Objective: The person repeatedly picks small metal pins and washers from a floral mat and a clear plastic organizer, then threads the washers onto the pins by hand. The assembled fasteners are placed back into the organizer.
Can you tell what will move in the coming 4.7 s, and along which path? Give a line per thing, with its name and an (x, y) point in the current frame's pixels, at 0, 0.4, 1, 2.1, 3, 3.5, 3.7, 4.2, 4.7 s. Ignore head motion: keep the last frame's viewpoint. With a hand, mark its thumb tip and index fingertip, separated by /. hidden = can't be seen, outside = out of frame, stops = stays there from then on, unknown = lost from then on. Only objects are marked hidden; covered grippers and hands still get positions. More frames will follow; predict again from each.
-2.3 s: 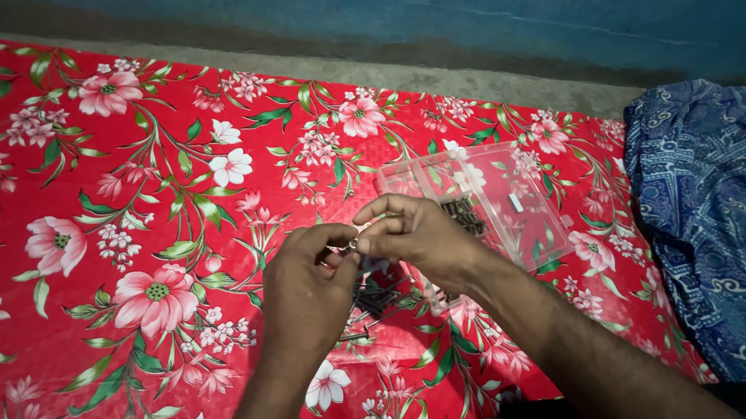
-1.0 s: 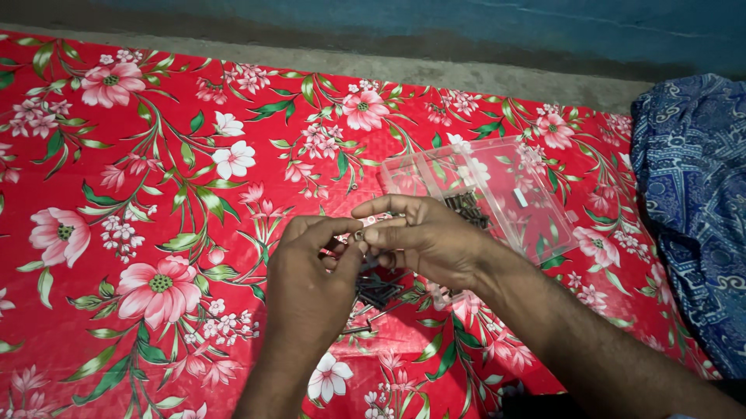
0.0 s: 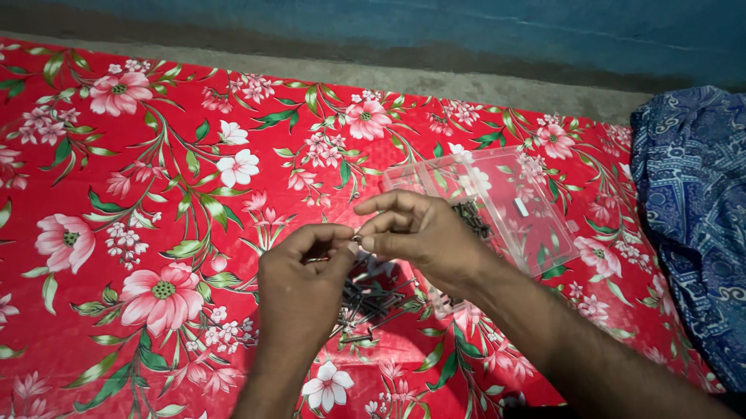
small metal washer: (357, 239) (355, 238) (357, 238) (357, 243) (362, 243) (363, 238) (359, 240) (362, 237) (431, 200)
right hand: (370, 242)/(361, 211) (365, 240)/(358, 202) (370, 233)/(358, 201) (368, 240)/(350, 210) (370, 244)/(356, 191) (370, 246)/(355, 199) (372, 241)/(358, 233) (373, 235)/(358, 231) (441, 205)/(438, 197)

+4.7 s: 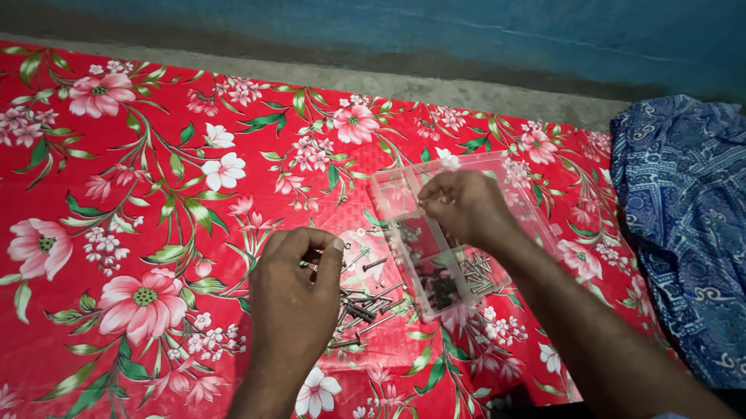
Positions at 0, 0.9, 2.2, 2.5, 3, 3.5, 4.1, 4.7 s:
left hand: (337, 245)/(330, 247) (336, 244)/(329, 248) (285, 222)/(284, 233) (286, 222)/(287, 233) (315, 237)/(312, 234) (346, 249)/(342, 223) (351, 244)/(345, 223) (350, 246)/(349, 214)
right hand: (428, 208)/(425, 200) (414, 221)/(421, 217) (392, 240)/(370, 216) (380, 271)/(352, 244) (371, 261)/(369, 251) (358, 236)/(355, 208) (360, 233)/(350, 206) (365, 228)/(355, 199)

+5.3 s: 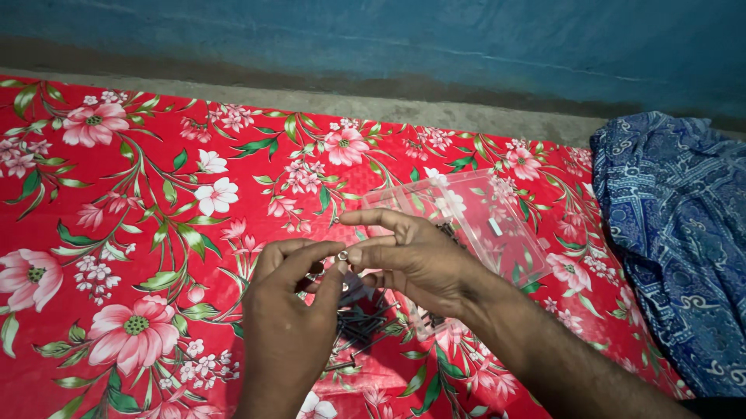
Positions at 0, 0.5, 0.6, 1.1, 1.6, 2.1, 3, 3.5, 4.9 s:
left hand: (339, 267)/(337, 244) (341, 273)/(344, 245) (342, 272)/(345, 241) (342, 273)/(338, 246) (343, 274)/(333, 251) (346, 275)/(336, 245) (340, 268)/(333, 249) (343, 267)/(334, 251) (339, 267)/(347, 269)
right hand: (356, 253)/(343, 219) (356, 255)/(342, 224) (355, 255)/(342, 226) (357, 255)/(343, 227) (352, 255)/(342, 231) (353, 256)/(341, 233) (359, 249)/(348, 250) (357, 256)/(351, 247) (344, 276)/(347, 258)

